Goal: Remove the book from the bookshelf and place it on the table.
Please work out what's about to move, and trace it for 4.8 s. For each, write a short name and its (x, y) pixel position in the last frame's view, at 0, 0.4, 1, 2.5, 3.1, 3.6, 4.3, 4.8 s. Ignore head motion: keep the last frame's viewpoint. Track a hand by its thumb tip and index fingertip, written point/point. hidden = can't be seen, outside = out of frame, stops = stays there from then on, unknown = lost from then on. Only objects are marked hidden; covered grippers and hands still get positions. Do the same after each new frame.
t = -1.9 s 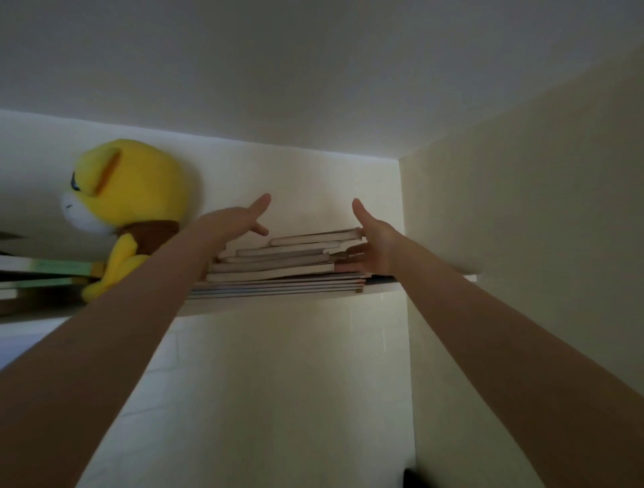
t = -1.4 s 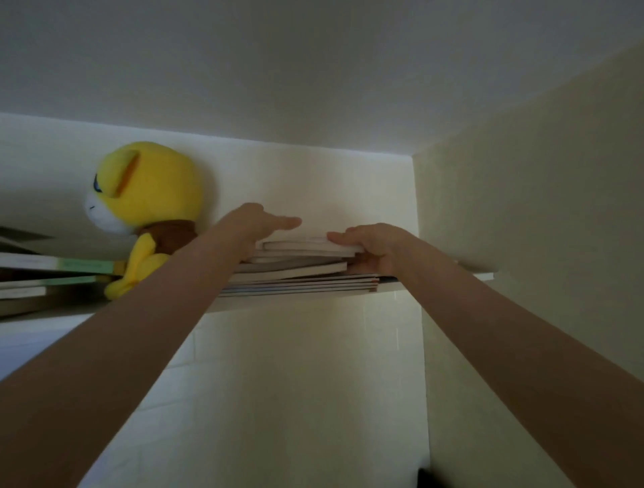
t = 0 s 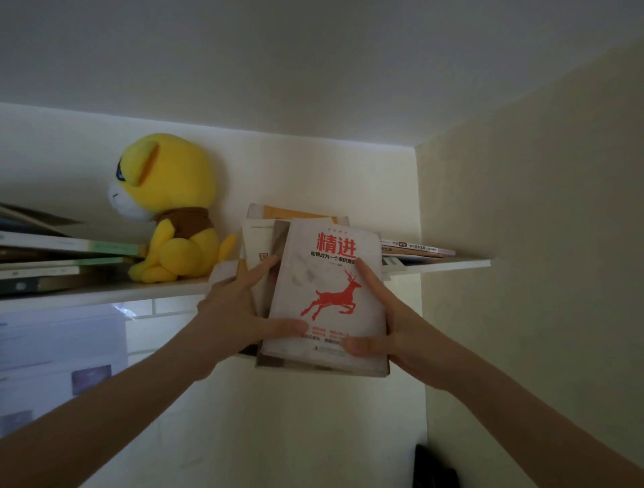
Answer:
stack of books with red deer cover: (324, 295) (326, 336) outside outside outside outside outside hidden
left hand: (315, 338)/(291, 253) (313, 412)/(288, 293) outside/(322, 445) outside outside outside/(437, 470) (427, 348)/(394, 292) (339, 272)/(312, 218)
right hand: (346, 350)/(351, 265) (357, 402)/(356, 300) outside/(404, 454) outside outside outside/(458, 459) (442, 310)/(462, 271) (380, 239)/(377, 253)

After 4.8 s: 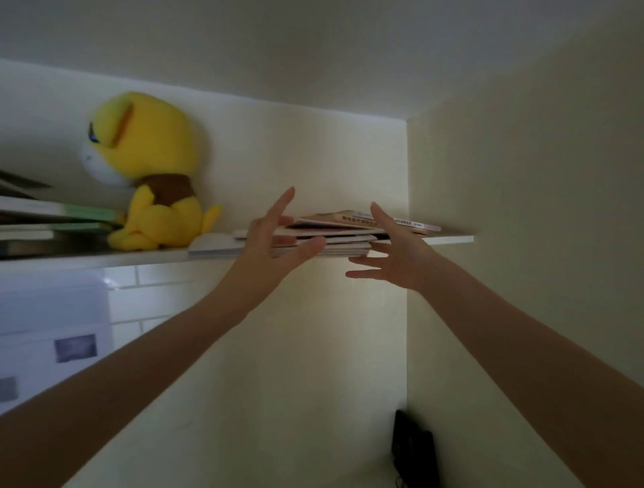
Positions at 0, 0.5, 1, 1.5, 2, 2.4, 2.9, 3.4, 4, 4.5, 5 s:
stack of magazines with pink pagoda cover: (284, 244) (287, 244) (280, 244) (262, 245) (259, 257) (262, 266) (241, 288) (234, 296) (219, 338) (273, 372) (342, 460)
left hand: (321, 238)/(295, 184) (268, 213)/(237, 174) (265, 238)/(235, 190) (290, 247)/(233, 202) (280, 247)/(227, 221) (271, 271)/(225, 231) (211, 300)/(188, 245) (195, 294)/(184, 233) (183, 332)/(180, 254) (233, 357)/(233, 278) (306, 454)/(307, 377)
right hand: (365, 209)/(362, 225) (341, 237)/(364, 216) (334, 241)/(338, 228) (335, 223)/(328, 225) (280, 274)/(302, 245) (344, 259)/(351, 220) (308, 296)/(342, 228) (305, 295)/(347, 218) (286, 353)/(278, 284) (333, 398)/(327, 318) outside/(375, 410)

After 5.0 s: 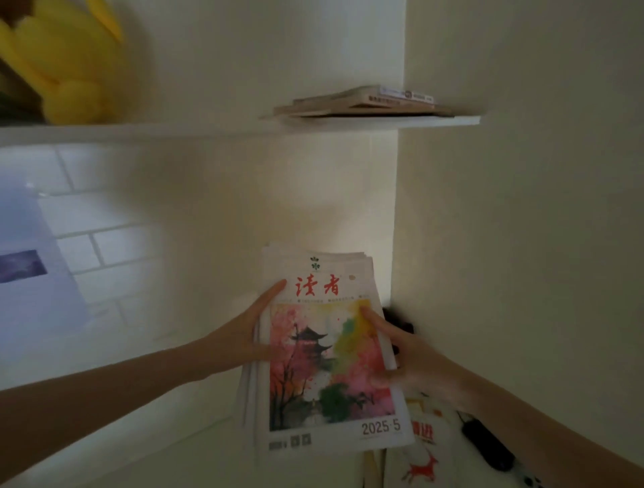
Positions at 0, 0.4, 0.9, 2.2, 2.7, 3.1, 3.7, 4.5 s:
stack of magazines with pink pagoda cover: (328, 354) (363, 390) (345, 427) (318, 476) outside stops
left hand: (291, 351)/(288, 279) (333, 403)/(322, 337) (319, 443)/(311, 384) (303, 481)/(293, 426) (269, 448)/(259, 394) (194, 429)/(191, 355) (9, 260)/outside unknown
right hand: (367, 386)/(362, 307) (388, 431)/(382, 363) (374, 465)/(371, 402) (365, 474)/(357, 451) (306, 412)/(314, 372) (253, 351)/(258, 313) (15, 193)/(35, 122) outside

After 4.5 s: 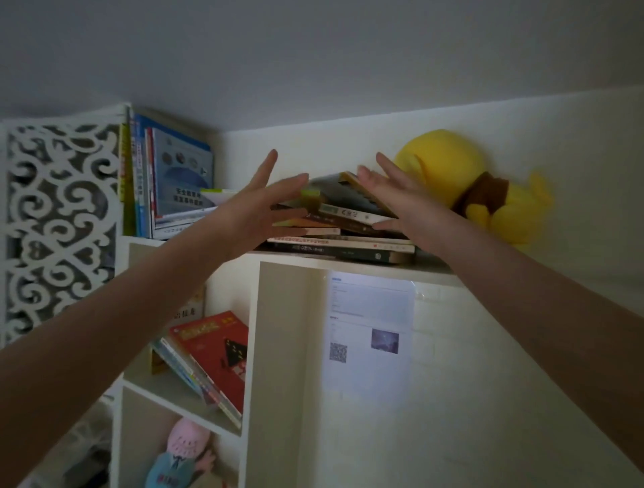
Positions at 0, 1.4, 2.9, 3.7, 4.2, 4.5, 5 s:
magazine with blue cyclist cover: (342, 191) (346, 252) outside outside outside outside hidden
left hand: (308, 183)/(284, 152) (314, 297)/(303, 223) outside outside outside outside (581, 455)/(499, 333)
right hand: (357, 169)/(374, 152) (380, 312)/(393, 260) outside outside outside outside (585, 441)/(618, 360)

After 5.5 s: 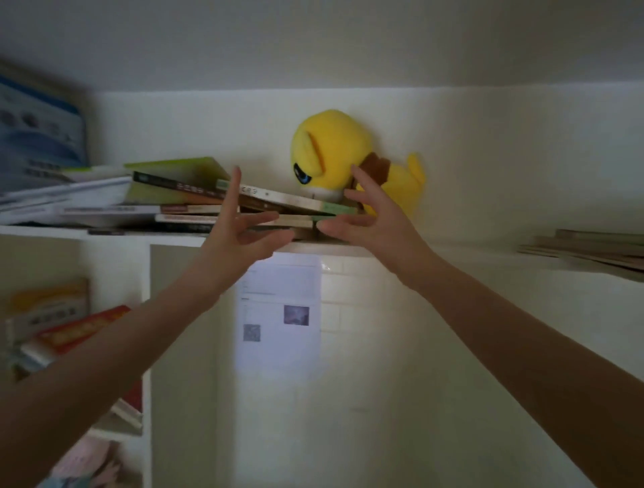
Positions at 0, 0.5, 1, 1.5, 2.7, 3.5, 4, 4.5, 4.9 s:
stack of books with illustrated couple magazine on top: (181, 184) (181, 184) (192, 187) (182, 192) (143, 198) (130, 196) (104, 215) (80, 258) (74, 267)
left hand: (290, 236)/(239, 164) (159, 190)/(97, 147) (181, 176)/(127, 151) (171, 178)/(124, 185) (94, 194)/(82, 195) (69, 155)/(83, 187) (52, 213)/(55, 218) (0, 241)/(24, 233) outside/(15, 246)
right hand: (320, 225)/(350, 164) (217, 204)/(249, 149) (217, 223)/(233, 137) (206, 215)/(223, 144) (177, 175)/(176, 185) (116, 180)/(119, 182) (125, 199)/(137, 192) (110, 261)/(125, 203) (103, 258)/(116, 206)

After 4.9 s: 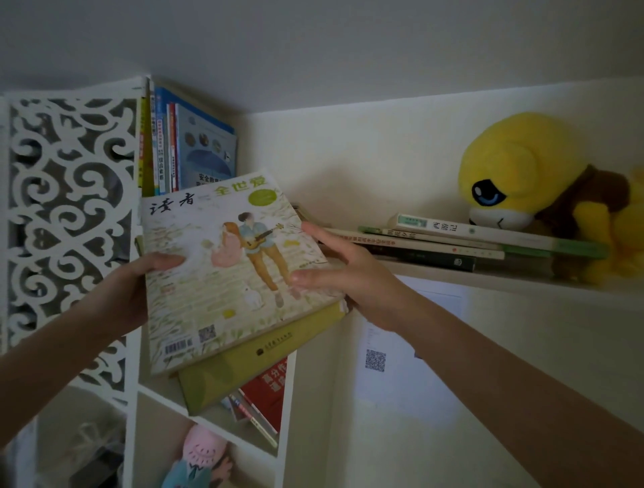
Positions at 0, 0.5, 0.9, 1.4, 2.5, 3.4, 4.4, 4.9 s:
stack of books with illustrated couple magazine on top: (238, 277) (234, 282) (226, 297) (312, 330) outside outside outside outside
left hand: (189, 261)/(218, 258) (189, 242)/(138, 202) (185, 300)/(184, 216) (259, 344)/(259, 226) outside outside outside outside
right hand: (291, 278)/(297, 222) (285, 314)/(283, 244) (284, 350)/(291, 264) (370, 395)/(374, 288) outside outside outside outside

